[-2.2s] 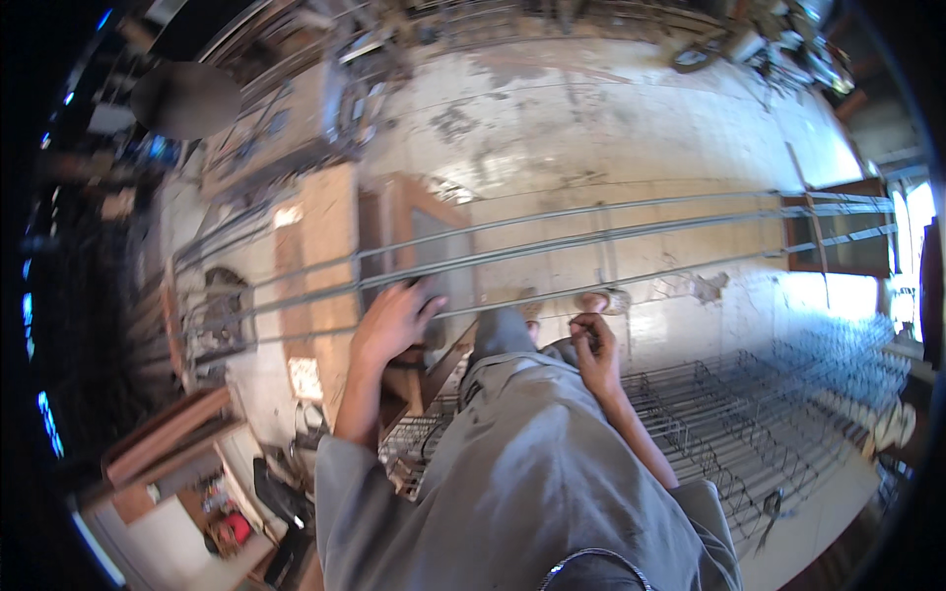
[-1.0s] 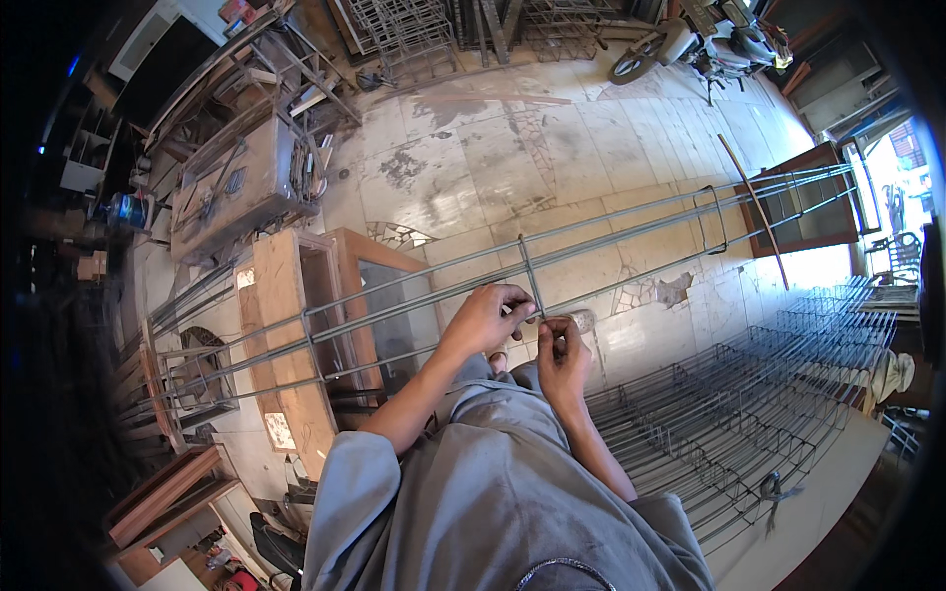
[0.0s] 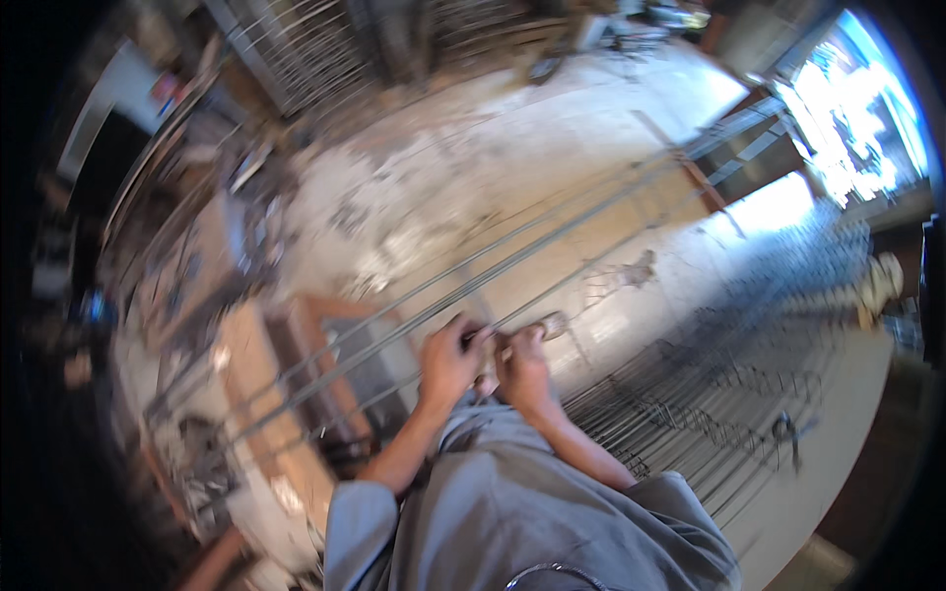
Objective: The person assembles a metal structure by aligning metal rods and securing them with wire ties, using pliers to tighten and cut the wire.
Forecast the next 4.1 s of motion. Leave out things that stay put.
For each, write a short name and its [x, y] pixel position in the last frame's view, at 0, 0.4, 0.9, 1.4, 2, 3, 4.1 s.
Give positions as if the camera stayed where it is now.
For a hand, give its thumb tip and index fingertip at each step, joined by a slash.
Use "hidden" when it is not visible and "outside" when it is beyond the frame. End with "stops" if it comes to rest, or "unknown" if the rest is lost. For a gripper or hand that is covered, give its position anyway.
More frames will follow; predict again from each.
right hand: [494, 352]/[497, 335] [479, 355]/[484, 340] [496, 355]/[490, 340] [519, 351]/[518, 338] [484, 281]/[480, 264] [491, 324]/[481, 305] [502, 359]/[489, 338]

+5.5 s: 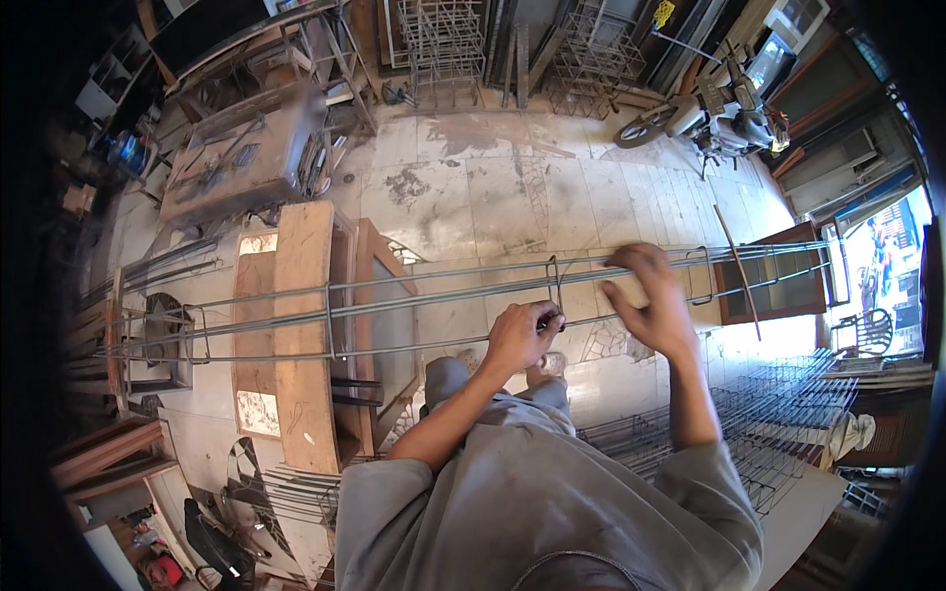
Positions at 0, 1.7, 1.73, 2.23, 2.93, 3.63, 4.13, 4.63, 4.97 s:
black pliers with orange bands: [355, 393] [355, 393] [355, 393] [355, 393] [340, 381] [410, 436] [574, 422] [626, 328] [605, 312]
left hand: [563, 322]/[557, 318] [510, 306]/[522, 281] [498, 309]/[509, 282] [422, 436]/[411, 420] [351, 357]/[366, 376] [428, 451]/[431, 457] [597, 491]/[595, 446] [548, 363]/[537, 339] [569, 347]/[560, 332]
right hand: [595, 298]/[598, 268] [572, 334]/[565, 323] [573, 334]/[567, 323] [584, 320]/[588, 326] [701, 378]/[696, 375] [514, 465]/[515, 457] [571, 462]/[581, 449] [662, 377]/[665, 359] [646, 368]/[645, 344]

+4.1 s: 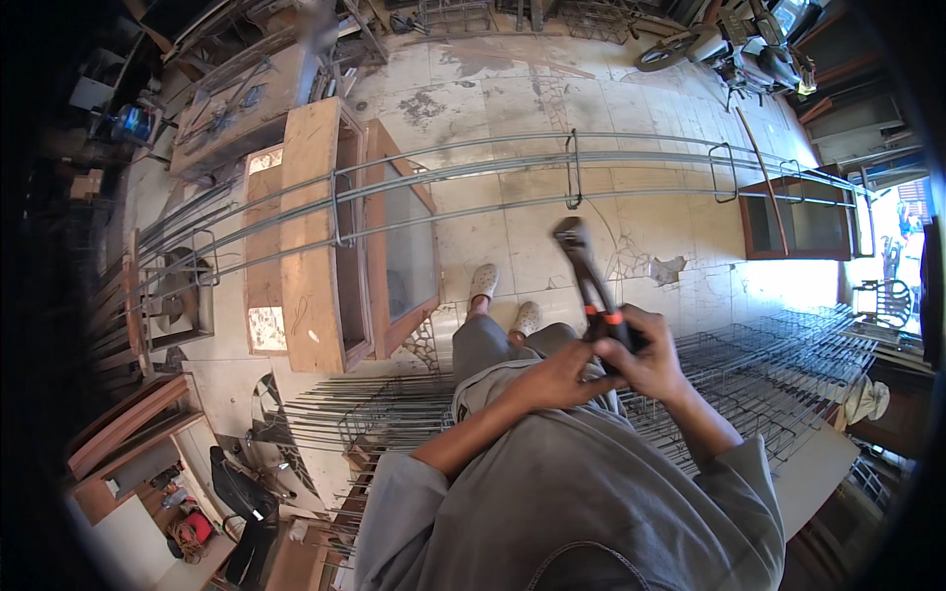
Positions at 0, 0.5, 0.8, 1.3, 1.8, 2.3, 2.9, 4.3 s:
black pliers with orange bands: [594, 295] [643, 187] [618, 173] [600, 162] [603, 165] [608, 170] [637, 186] [651, 206]
thin tie wire: [573, 201] [573, 201] [593, 213] [584, 208] [584, 209] [583, 205] [583, 207] [595, 218]
left hand: [620, 392]/[618, 341] [564, 238]/[551, 215] [586, 231]/[576, 217] [591, 230]/[580, 224] [592, 229]/[579, 224] [593, 231]/[582, 206] [667, 229]/[663, 196] [589, 224]/[579, 222]
right hand: [593, 346]/[603, 334] [687, 253]/[689, 234] [669, 243]/[666, 218] [664, 211]/[662, 207] [670, 222]/[663, 207] [685, 228]/[676, 210] [693, 226]/[678, 177] [704, 236]/[693, 202]

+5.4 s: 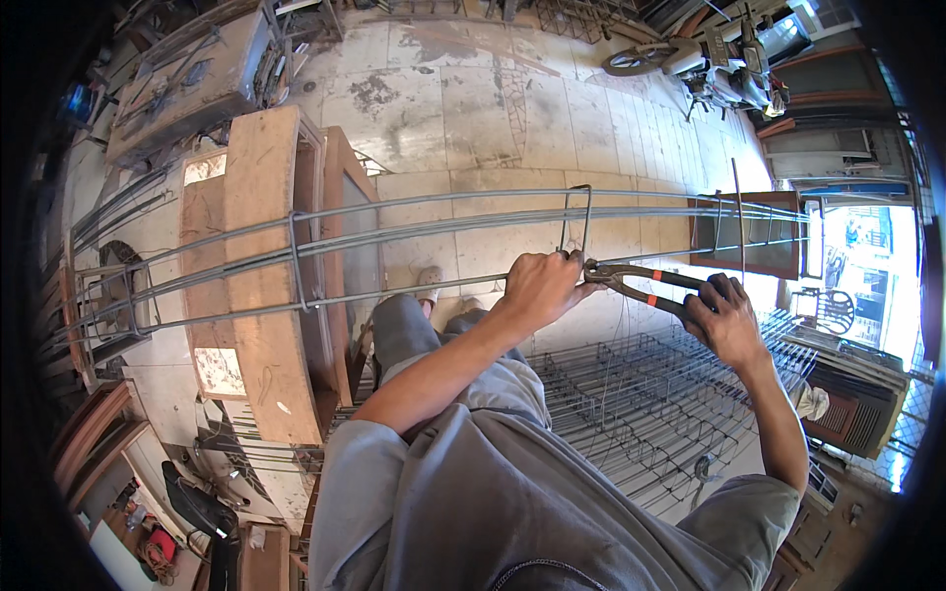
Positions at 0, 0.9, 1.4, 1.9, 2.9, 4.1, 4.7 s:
black pliers with orange bands: [650, 287] [645, 303] [651, 304] [648, 296] [650, 304] [653, 310] [649, 303]
left hand: [598, 290]/[568, 269] [593, 294]/[570, 252] [651, 318]/[666, 286] [651, 336]/[685, 294] [640, 319]/[664, 268] [654, 334]/[673, 289] [664, 328]/[689, 298]
right hand: [689, 326]/[691, 306] [673, 337]/[679, 315] [674, 319]/[678, 334] [680, 333]/[684, 320] [686, 317]/[692, 352] [691, 303]/[682, 365] [682, 327]/[690, 348]

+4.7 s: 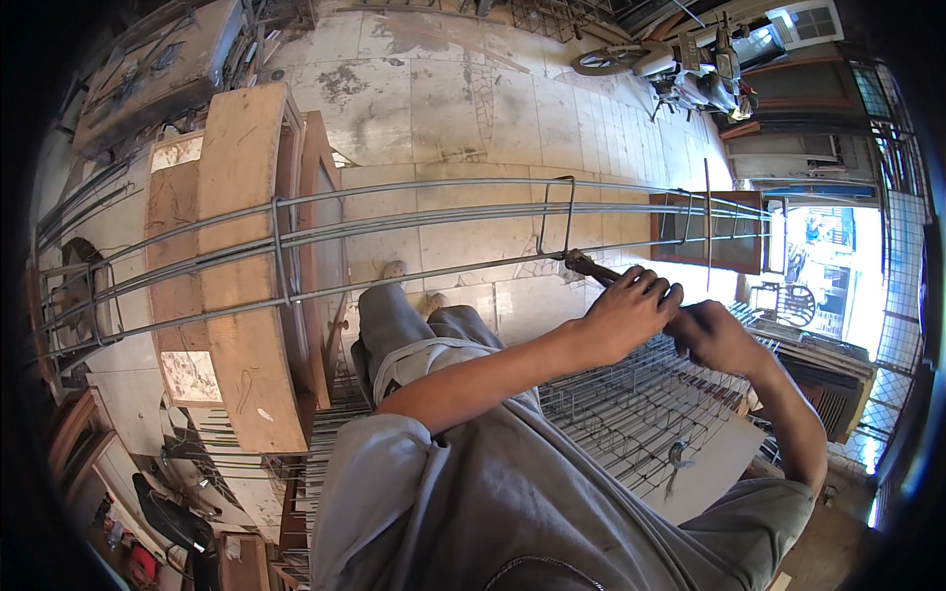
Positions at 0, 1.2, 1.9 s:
right hand: [668, 316]/[673, 336] [679, 308]/[663, 346] [691, 296]/[674, 360]

